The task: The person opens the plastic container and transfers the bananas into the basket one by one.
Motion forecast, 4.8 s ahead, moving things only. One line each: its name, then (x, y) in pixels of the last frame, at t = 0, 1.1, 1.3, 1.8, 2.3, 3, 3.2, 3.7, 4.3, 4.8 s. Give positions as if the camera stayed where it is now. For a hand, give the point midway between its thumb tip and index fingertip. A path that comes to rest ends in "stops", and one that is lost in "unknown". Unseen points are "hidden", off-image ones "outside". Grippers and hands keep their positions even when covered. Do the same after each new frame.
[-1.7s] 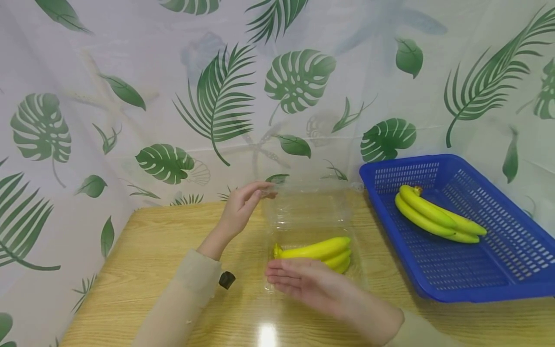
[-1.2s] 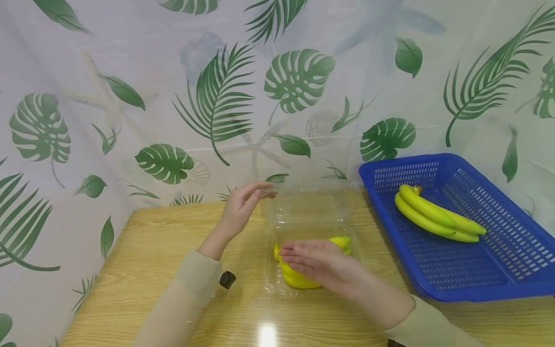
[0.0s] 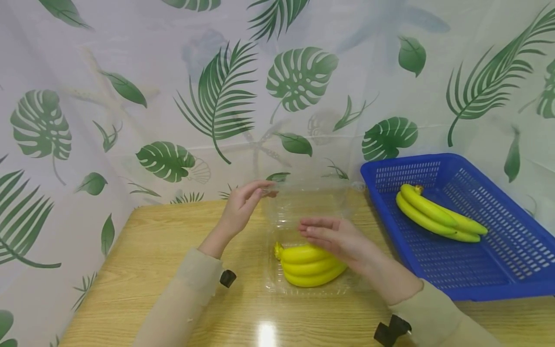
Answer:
right hand: (309, 222) (306, 228) (304, 230) (303, 237) (306, 244) (307, 248) (307, 248) (308, 245) (308, 240) (310, 233)

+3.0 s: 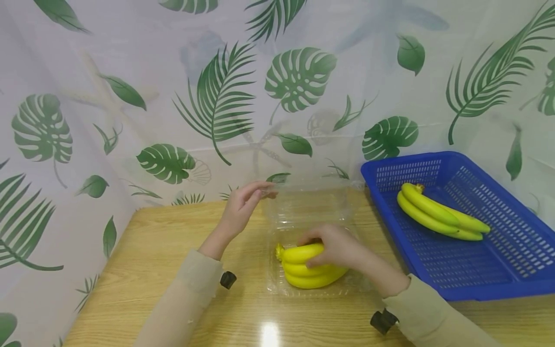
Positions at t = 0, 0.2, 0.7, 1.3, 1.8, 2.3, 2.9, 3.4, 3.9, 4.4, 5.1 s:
bunch of three yellow bananas: (312, 267) (313, 267) (313, 265) (314, 261) (316, 256) (321, 250) (334, 240) (350, 233) (366, 231) (384, 227) (419, 220)
clear plastic clamshell container: (312, 237) (312, 237) (312, 236) (310, 233) (311, 227) (310, 219) (291, 241) (304, 241) (315, 241) stops
right hand: (308, 249) (308, 248) (309, 246) (309, 240) (310, 234) (316, 227) (329, 218) (345, 210) (362, 209) (382, 203) (415, 196)

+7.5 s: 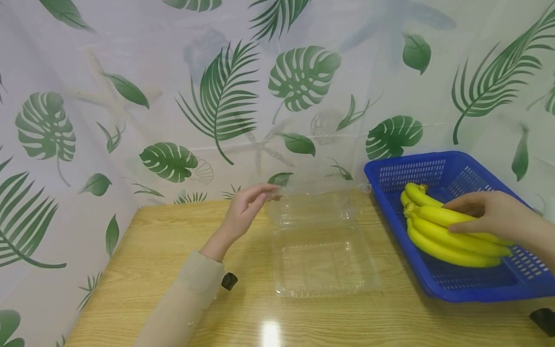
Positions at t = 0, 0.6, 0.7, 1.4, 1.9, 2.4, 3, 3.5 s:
left hand: (284, 189) (284, 190) (283, 190) (283, 192) (282, 198) (283, 206) (286, 218) unknown
right hand: (442, 214) (436, 216) (435, 217) (430, 220) (430, 218) stops

